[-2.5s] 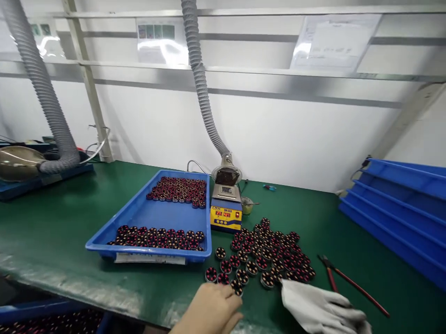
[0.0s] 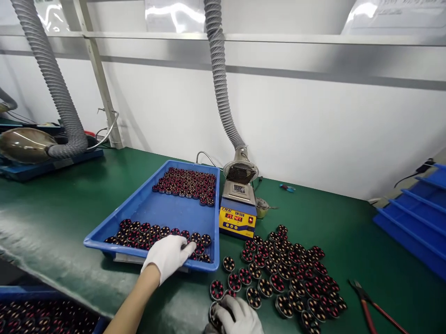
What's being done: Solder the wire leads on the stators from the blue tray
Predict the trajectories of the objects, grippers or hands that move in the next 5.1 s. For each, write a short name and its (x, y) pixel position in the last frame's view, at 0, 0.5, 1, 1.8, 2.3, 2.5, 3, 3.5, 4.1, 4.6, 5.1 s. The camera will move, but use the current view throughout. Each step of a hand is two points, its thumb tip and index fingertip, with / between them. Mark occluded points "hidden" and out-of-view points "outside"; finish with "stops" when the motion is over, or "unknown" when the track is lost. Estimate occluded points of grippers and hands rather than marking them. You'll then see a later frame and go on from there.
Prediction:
round stator with copper windings and wire leads: (219, 315) (250, 248) (266, 194) (262, 202) (257, 197) (253, 197) (245, 199) (243, 197) (245, 195) (252, 196) (250, 198)
left hand: (195, 239)/(184, 256) (226, 208)/(223, 215) (254, 203)/(265, 185) (262, 205)/(267, 197) (256, 195)/(262, 189) (249, 197)/(262, 186) (238, 186)/(246, 192) (239, 185)/(241, 186) (239, 194)/(244, 184) (244, 203)/(246, 183) (256, 204)/(257, 191)
right hand: (215, 311)/(214, 304) (244, 255)/(244, 255) (261, 191)/(262, 185) (271, 196)/(268, 194) (273, 195)/(266, 187) (260, 189)/(249, 187) (249, 196)/(245, 191) (249, 196)/(245, 190) (249, 197)/(246, 189) (262, 194)/(255, 190) (258, 193)/(248, 192)

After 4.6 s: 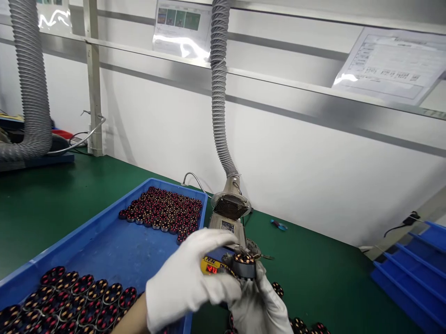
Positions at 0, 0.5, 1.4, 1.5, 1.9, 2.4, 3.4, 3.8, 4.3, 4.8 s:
round stator with copper windings and wire leads: (244, 264) (242, 272) (239, 269) (242, 271) (248, 282) (248, 282) (247, 276) (236, 276) (229, 276) (238, 277)
left hand: (232, 280)/(238, 242) (252, 291)/(253, 263) (226, 264)/(234, 245) (226, 273)/(242, 261) (231, 273)/(242, 275) (227, 274)/(245, 280) (238, 263)/(240, 241) (232, 259)/(233, 238) (233, 249)/(238, 245) (208, 226)/(213, 222)
right hand: (259, 266)/(249, 253) (254, 262)/(239, 255) (255, 267)/(243, 254) (257, 269)/(247, 256) (264, 284)/(249, 255) (262, 279)/(246, 256) (239, 277)/(251, 281) (233, 279)/(241, 278) (229, 281)/(232, 277) (229, 276)/(246, 277)

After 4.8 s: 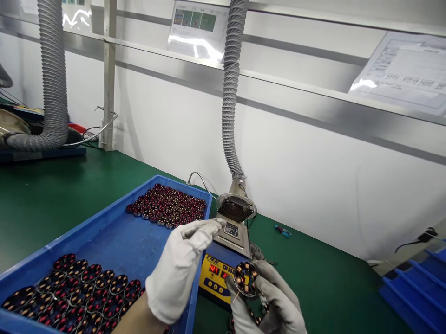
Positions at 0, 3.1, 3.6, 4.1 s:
round stator with copper windings and wire leads: (246, 279) (236, 215) (255, 220) (251, 280)
right hand: (237, 277)/(254, 281) (227, 213)/(231, 214) (249, 213)/(248, 216) (255, 298)/(257, 274)

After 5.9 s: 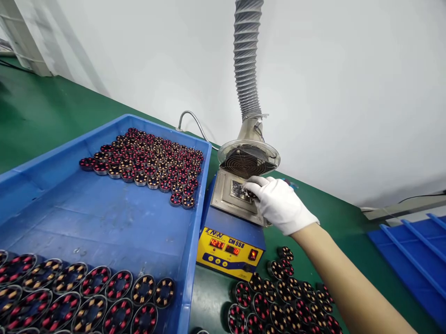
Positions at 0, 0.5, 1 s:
round stator with copper windings and wire leads: (254, 190) (294, 167) (262, 258)
right hand: (256, 192)/(243, 186) (275, 167)/(279, 158) unknown

